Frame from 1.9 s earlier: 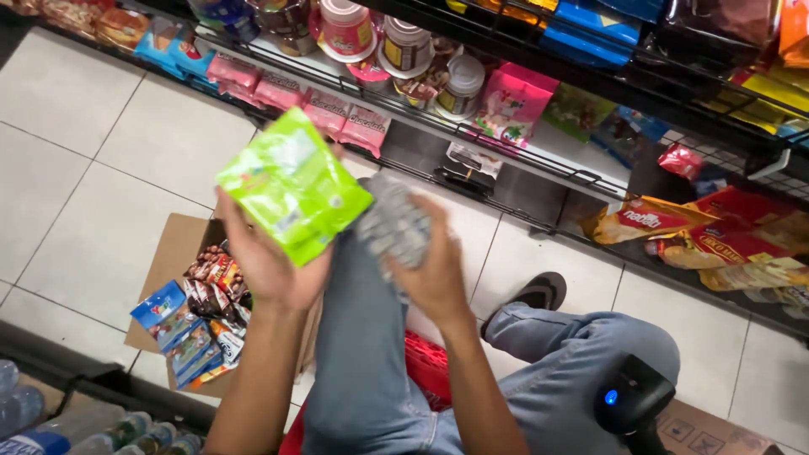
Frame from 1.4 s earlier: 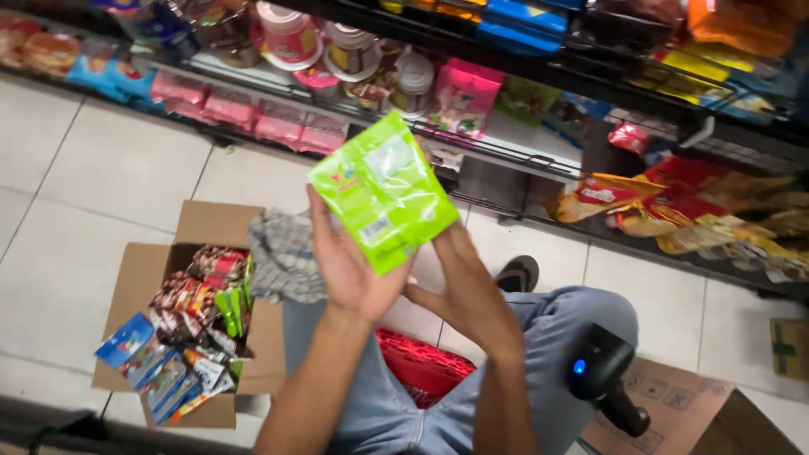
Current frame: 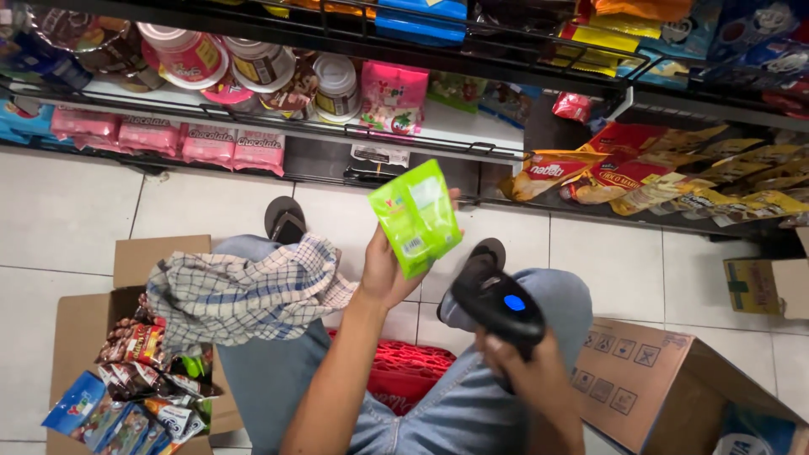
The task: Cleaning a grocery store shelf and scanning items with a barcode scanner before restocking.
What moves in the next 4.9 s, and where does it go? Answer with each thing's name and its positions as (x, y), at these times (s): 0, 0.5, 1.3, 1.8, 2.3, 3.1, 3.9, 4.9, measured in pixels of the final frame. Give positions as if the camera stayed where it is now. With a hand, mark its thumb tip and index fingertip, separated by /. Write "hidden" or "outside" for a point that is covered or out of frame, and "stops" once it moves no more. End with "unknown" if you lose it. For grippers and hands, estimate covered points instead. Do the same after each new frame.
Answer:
green candy packet: (416, 217) (425, 190) (474, 118) (477, 111) (464, 112) stops
checkered cloth: (247, 294) (247, 294) (247, 294) (247, 294) (247, 294) (247, 294) (247, 294) (275, 313)
black barcode scanner: (501, 315) (619, 311) (640, 346) (636, 340) (639, 341) (551, 357) (581, 383) (581, 383)
left hand: (392, 205)/(439, 186) (411, 169)/(444, 168) (462, 119)/(458, 107) (491, 161)/(486, 116) (496, 162)/(476, 137) (490, 163)/(472, 131) (301, 301)/(305, 275) (188, 363)/(173, 353)
right hand: (486, 340)/(483, 339) (629, 324)/(597, 300) (648, 345)/(617, 322) (646, 343)/(615, 321) (648, 343)/(617, 321) (550, 387)/(571, 338) (390, 385)/(389, 345) (299, 349)/(308, 312)

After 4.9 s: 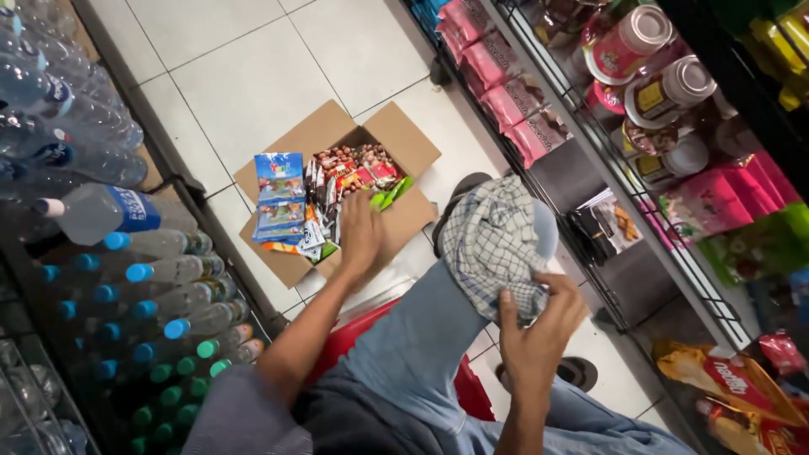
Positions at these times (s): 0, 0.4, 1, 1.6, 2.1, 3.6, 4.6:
green candy packet: hidden hidden (517, 136) (631, 308) (626, 311) (616, 305) (639, 304)
checkered cloth: (493, 248) (500, 245) (640, 336) (701, 324) (681, 324) (686, 328) (643, 318)
left hand: (377, 211)/(374, 195) (361, 207)/(358, 194) (484, 169)/(481, 121) (611, 259)/(659, 269) (588, 258)/(637, 282) (573, 243)/(628, 283) (580, 254)/(623, 290)
right hand: (501, 293)/(537, 276) (485, 294)/(508, 255) (637, 346)/(734, 326) (619, 318)/(703, 307) (605, 337)/(673, 302) (614, 324)/(657, 308) (573, 328)/(615, 300)

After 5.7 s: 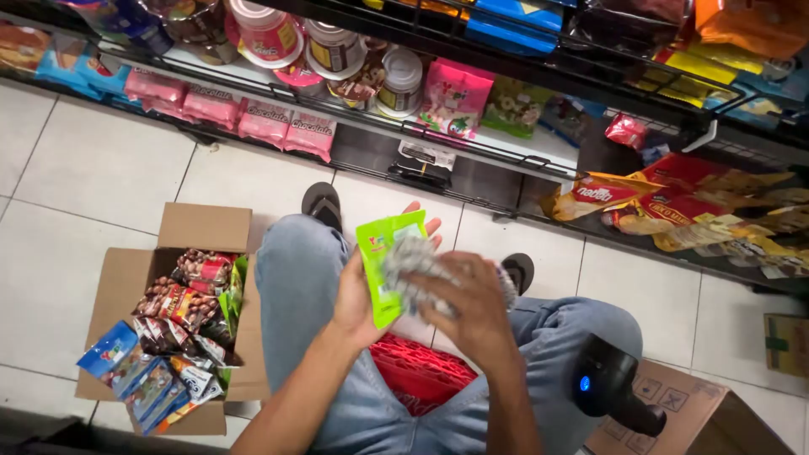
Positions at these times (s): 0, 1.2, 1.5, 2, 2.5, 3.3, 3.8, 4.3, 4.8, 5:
green candy packet: (394, 265) (416, 251) (361, 259) (270, 252) (469, 247) (484, 245) (480, 242) (467, 232) (450, 222) (464, 226)
checkered cloth: (423, 272) (389, 268) (410, 238) (386, 277) (310, 276) stops
black barcode scanner: (613, 384) (613, 384) (613, 384) (613, 384) (583, 361) (546, 350) (547, 361) (607, 361) (652, 379) (723, 430)
left hand: (370, 233)/(414, 209) (371, 247)/(413, 228) (329, 241)/(372, 213) (194, 243)/(269, 187) (436, 216)/(505, 197) (465, 213)/(525, 206) (459, 211)/(513, 200) (447, 204)/(491, 194) (430, 201)/(445, 188) (457, 205)/(455, 187)
right hand: (419, 309)/(407, 272) (376, 301)/(369, 260) (389, 261)/(392, 222) (323, 310)/(334, 244) (586, 390)/(616, 347) (536, 382)/(537, 381) (537, 390)/(548, 377) (590, 391)/(624, 352) (610, 380)/(675, 341) (539, 333)/(566, 294)

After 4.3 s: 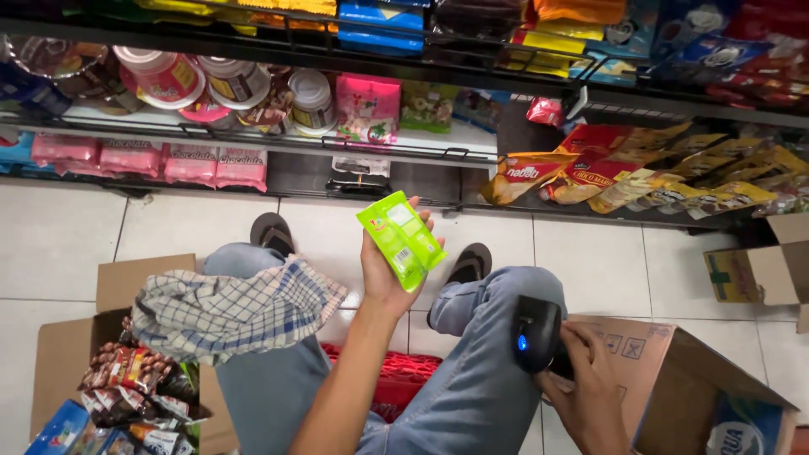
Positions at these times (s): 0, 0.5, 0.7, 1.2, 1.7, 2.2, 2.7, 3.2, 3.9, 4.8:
green candy packet: (401, 240) (385, 233) (395, 235) (410, 230) (469, 135) (447, 122) (440, 120) stops
checkered cloth: (235, 311) (235, 311) (235, 311) (235, 311) (235, 311) (235, 311) (235, 311) (235, 311) (274, 326) (325, 258)
black barcode scanner: (541, 337) (563, 347) (617, 382) stops
left hand: (370, 217)/(411, 200) (354, 217)/(370, 202) (375, 217)/(374, 199) (396, 225)/(379, 201) (346, 249)/(351, 229) (348, 256)/(359, 243) (361, 259)/(379, 254) (369, 275)/(386, 265) (194, 355)/(170, 354) (262, 258)/(217, 207)
right hand: (538, 370)/(559, 326) (543, 356)/(587, 306) (464, 325)/(480, 283) (433, 254)/(444, 241) (474, 154)/(480, 145) (458, 131)/(473, 123) (457, 130)/(480, 119) (445, 117)/(459, 111) (247, 349)/(212, 296) (325, 263)/(324, 218)

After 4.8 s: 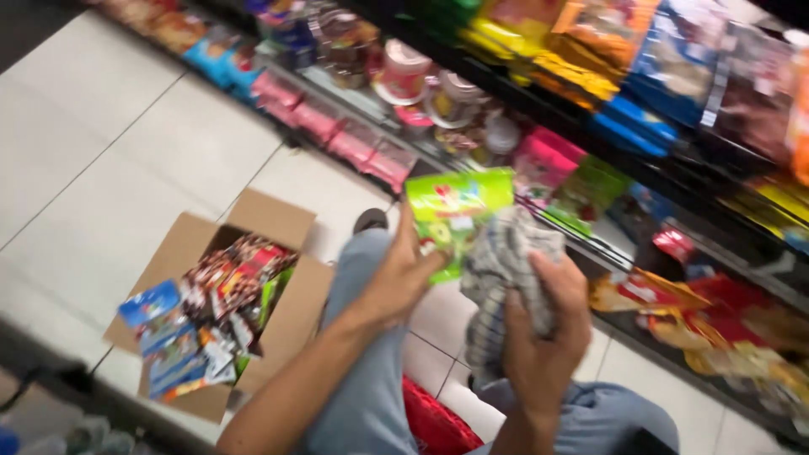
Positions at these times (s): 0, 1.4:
green candy packet: (458, 220) (524, 255)
left hand: (446, 252)/(431, 191) (475, 249)/(505, 235)
right hand: (519, 292)/(552, 257) (502, 298)/(511, 249)

